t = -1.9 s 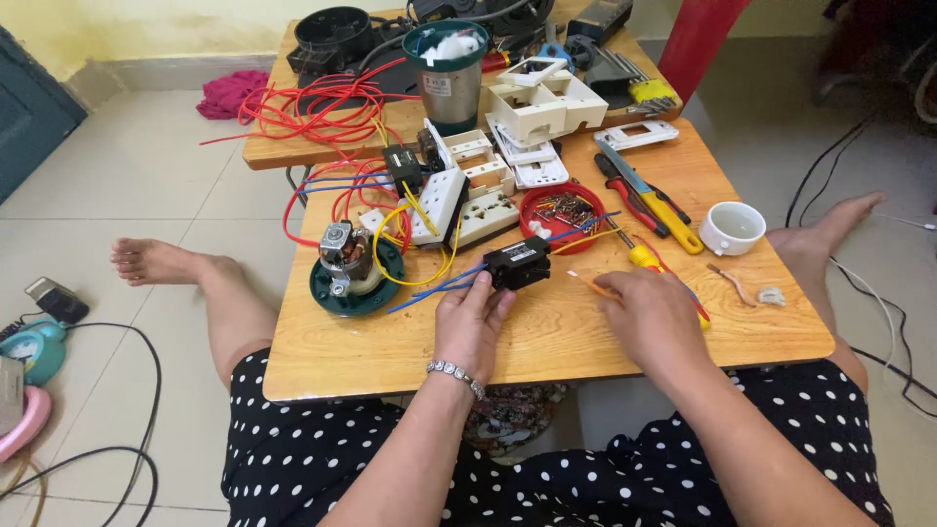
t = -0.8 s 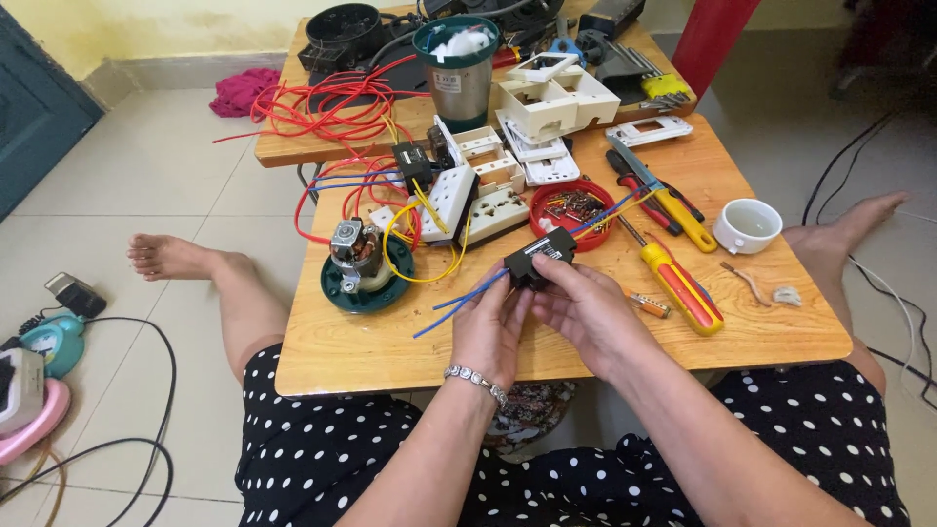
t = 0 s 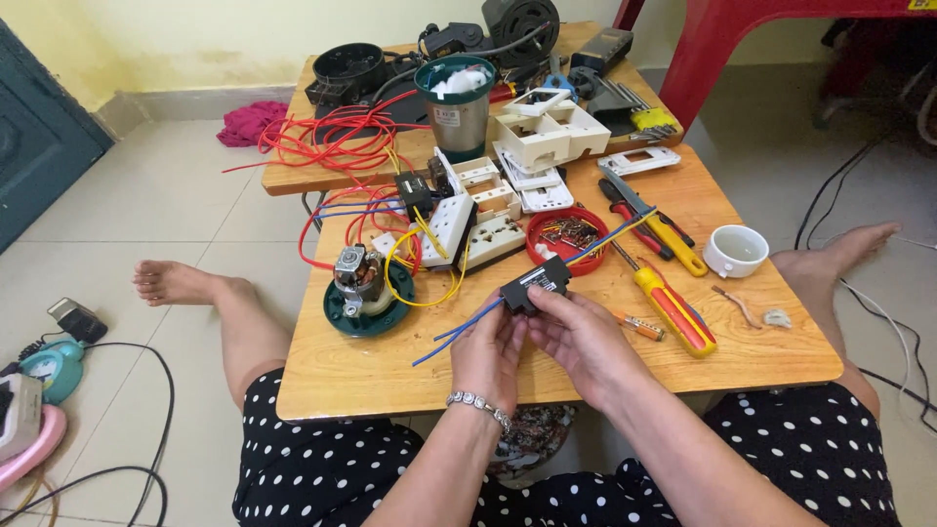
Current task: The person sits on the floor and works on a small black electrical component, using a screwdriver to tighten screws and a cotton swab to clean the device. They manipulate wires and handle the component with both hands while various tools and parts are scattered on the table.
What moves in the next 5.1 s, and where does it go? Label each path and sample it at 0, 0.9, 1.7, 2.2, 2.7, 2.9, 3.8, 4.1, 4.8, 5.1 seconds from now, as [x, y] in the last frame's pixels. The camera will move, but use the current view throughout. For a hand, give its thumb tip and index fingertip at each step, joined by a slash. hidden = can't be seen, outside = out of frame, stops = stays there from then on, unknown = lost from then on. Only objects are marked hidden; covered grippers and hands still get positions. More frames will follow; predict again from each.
black circuit breaker with blue and yellow wires: [534, 285] [538, 284] [531, 290] [511, 288] [505, 288] [505, 287] [497, 280] stops
large yellow and red screwdriver: [663, 296] [663, 296] [663, 296] [663, 296] [669, 284] [678, 273] [671, 387] [655, 396] [652, 403] [653, 394]
left hand: [504, 291]/[503, 302] [496, 300]/[492, 306] [507, 325]/[513, 286] [487, 319]/[488, 288] [481, 317]/[483, 285] [487, 318]/[485, 281] [490, 307]/[475, 282] [486, 314]/[481, 288] stops
right hand: [526, 290]/[534, 297] [525, 286]/[536, 296] [528, 286]/[537, 303] [615, 276]/[633, 266] [655, 293]/[672, 276] [662, 281]/[675, 268] [647, 393]/[637, 376] [628, 396]/[623, 387] [628, 424]/[615, 374] [623, 414]/[616, 372]

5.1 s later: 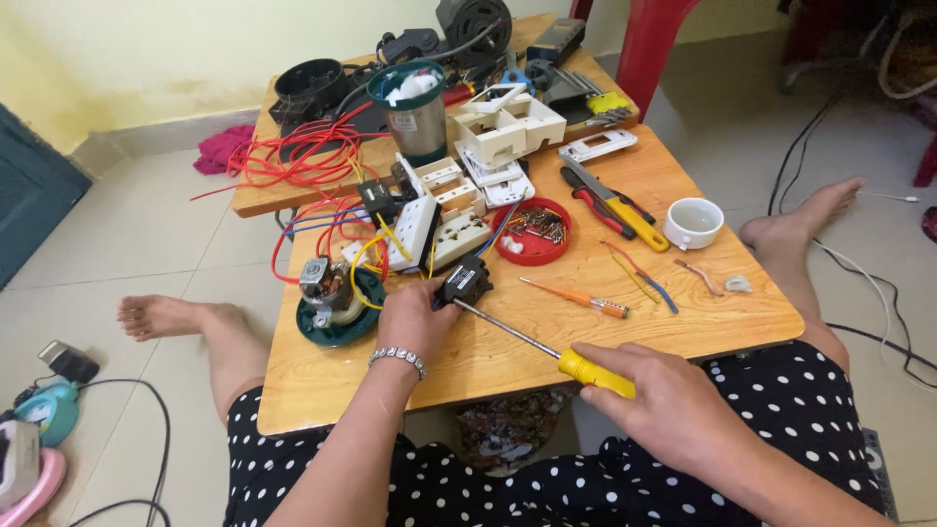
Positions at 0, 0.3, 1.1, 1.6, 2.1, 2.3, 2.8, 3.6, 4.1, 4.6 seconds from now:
large yellow and red screwdriver: [581, 367] [579, 369] [599, 384] [589, 380] [585, 378] [586, 380] [587, 373] [582, 382] stops
left hand: [453, 310]/[449, 284] [452, 310]/[446, 290] [447, 305]/[441, 290] [438, 318]/[446, 287] [437, 313]/[444, 295] stops
right hand: [588, 394]/[582, 354] [587, 393]/[577, 368] [610, 409]/[603, 382] [599, 406]/[594, 382] [594, 403]/[585, 378] [593, 403]/[590, 375] [592, 394]/[587, 365] [591, 417]/[590, 398] [592, 403]/[589, 381] [588, 401]/[588, 393]

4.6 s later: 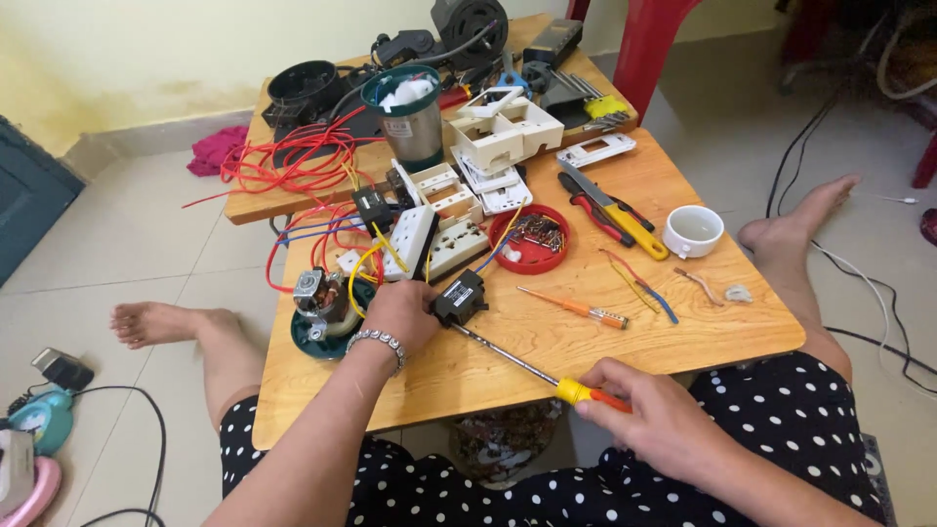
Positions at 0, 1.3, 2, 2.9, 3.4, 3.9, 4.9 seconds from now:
black circuit breaker with blue and yellow wires: [458, 299] [478, 295] [497, 306] [509, 323] [504, 319] [472, 293] [504, 312]
large yellow and red screwdriver: [574, 391] [631, 262] [612, 278] stops
left hand: [429, 318]/[436, 305] [471, 345]/[476, 318] [501, 356]/[497, 327] [511, 306]/[518, 330] [514, 310]/[514, 327] [499, 309]/[489, 304] [485, 312]/[490, 305]
right hand: [587, 412]/[587, 403] [629, 277]/[655, 264] [501, 248]/[509, 248] [498, 258]/[517, 254] [494, 260]/[509, 254] [507, 284]/[510, 283] [748, 285]/[757, 285]

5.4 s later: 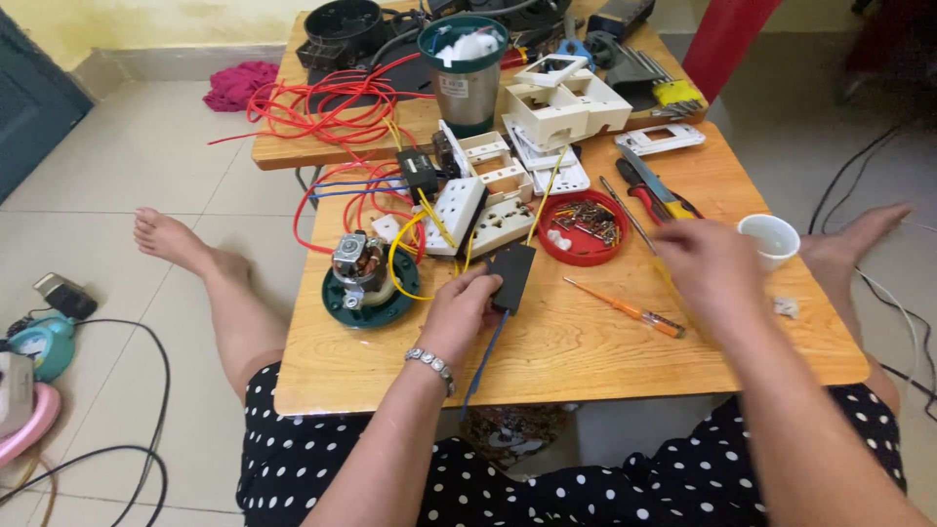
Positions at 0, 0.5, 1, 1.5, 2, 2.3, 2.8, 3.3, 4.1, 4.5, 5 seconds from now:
black circuit breaker with blue and yellow wires: [508, 277] [511, 283] [535, 303] [523, 306] [515, 311] [523, 309] [526, 308] [522, 308] [516, 312] [519, 313] [523, 307]
small white cotton wad: [558, 239] [557, 260] [556, 281] [538, 294] [536, 290] [535, 288] [542, 291] [537, 293] [522, 308] [523, 305] [516, 317]
left hand: [492, 278]/[491, 271] [510, 288]/[498, 277] [519, 302]/[515, 293] [533, 339]/[507, 307] [530, 332]/[512, 304] [533, 336]/[511, 306] [531, 334]/[510, 305] [528, 334]/[509, 305] [531, 336]/[510, 305] [526, 338]/[512, 306] [518, 330]/[511, 306]
right hand: [660, 248]/[658, 237] [567, 241]/[555, 232] [568, 287]/[560, 270] [545, 303]/[541, 292] [522, 318]/[518, 312] [541, 295]/[541, 288] [547, 298]/[548, 291] [542, 302]/[542, 296] [528, 315]/[526, 308] [532, 314]/[532, 308] [520, 328]/[524, 322]

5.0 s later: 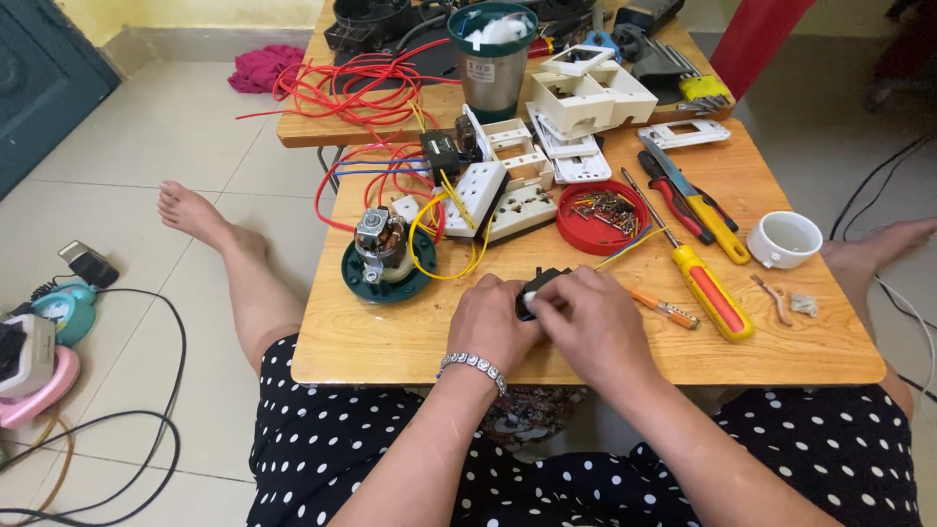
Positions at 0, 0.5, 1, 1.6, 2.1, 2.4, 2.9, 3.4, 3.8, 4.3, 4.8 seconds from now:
small white cotton wad: [530, 300] [530, 295] [577, 265] [551, 269] [548, 261] [516, 290] [527, 287] [542, 275] [537, 278] [577, 255] [517, 293]
left hand: [532, 313]/[525, 290] [535, 310]/[527, 290] [545, 304]/[531, 299] [522, 273]/[532, 290] [528, 281]/[542, 304] [509, 268]/[532, 289] [510, 266]/[529, 289] [528, 274]/[538, 297] [535, 274]/[542, 297] [513, 259]/[551, 276] [498, 255]/[532, 291]
right hand: [534, 310]/[538, 305] [534, 303]/[538, 297] [584, 276]/[585, 268] [561, 278]/[561, 268] [552, 270]/[554, 261] [522, 298]/[520, 289] [532, 296]/[532, 288] [552, 286]/[550, 277] [547, 287]/[547, 277] [586, 262]/[581, 253] [530, 301]/[528, 291]

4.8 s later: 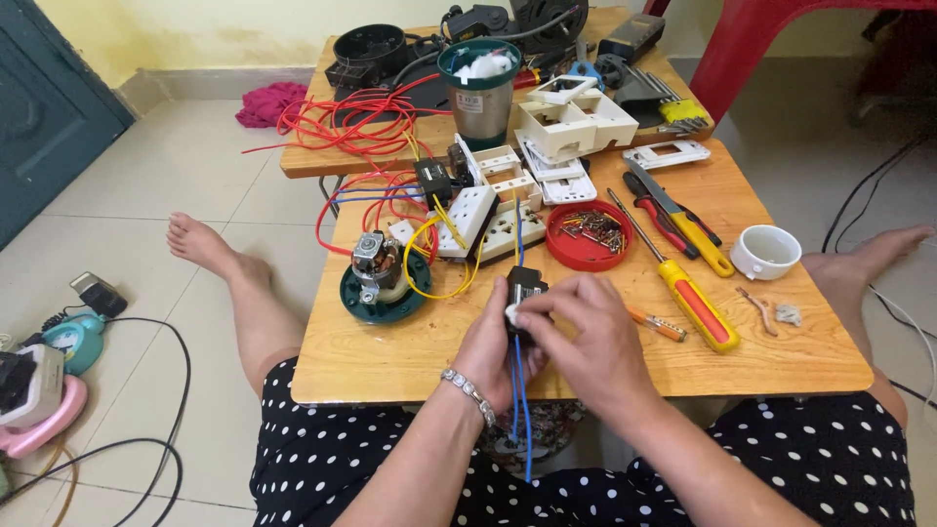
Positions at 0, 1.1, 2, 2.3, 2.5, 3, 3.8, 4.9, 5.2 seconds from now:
black circuit breaker with blue and yellow wires: [524, 300] [536, 313] [517, 297] [519, 294] [532, 293] [529, 296] [539, 301] [545, 317] [565, 330]
small white cotton wad: [512, 313] [541, 279] [524, 315] [547, 309] [528, 321] [534, 321] [559, 290] [544, 282] [570, 297]
left hand: [495, 277]/[528, 311] [506, 279]/[548, 317] [484, 280]/[520, 312] [484, 255]/[534, 290] [499, 268]/[546, 289] [491, 259]/[540, 286] [504, 261]/[544, 301] [531, 274]/[551, 314] [559, 277]/[571, 324]
right hand: [525, 320]/[523, 311] [546, 287]/[550, 280] [534, 320]/[532, 310] [554, 318]/[554, 311] [534, 326]/[534, 320] [541, 324]/[543, 323] [562, 293]/[561, 285] [556, 288]/[556, 278] [581, 298]/[570, 286]

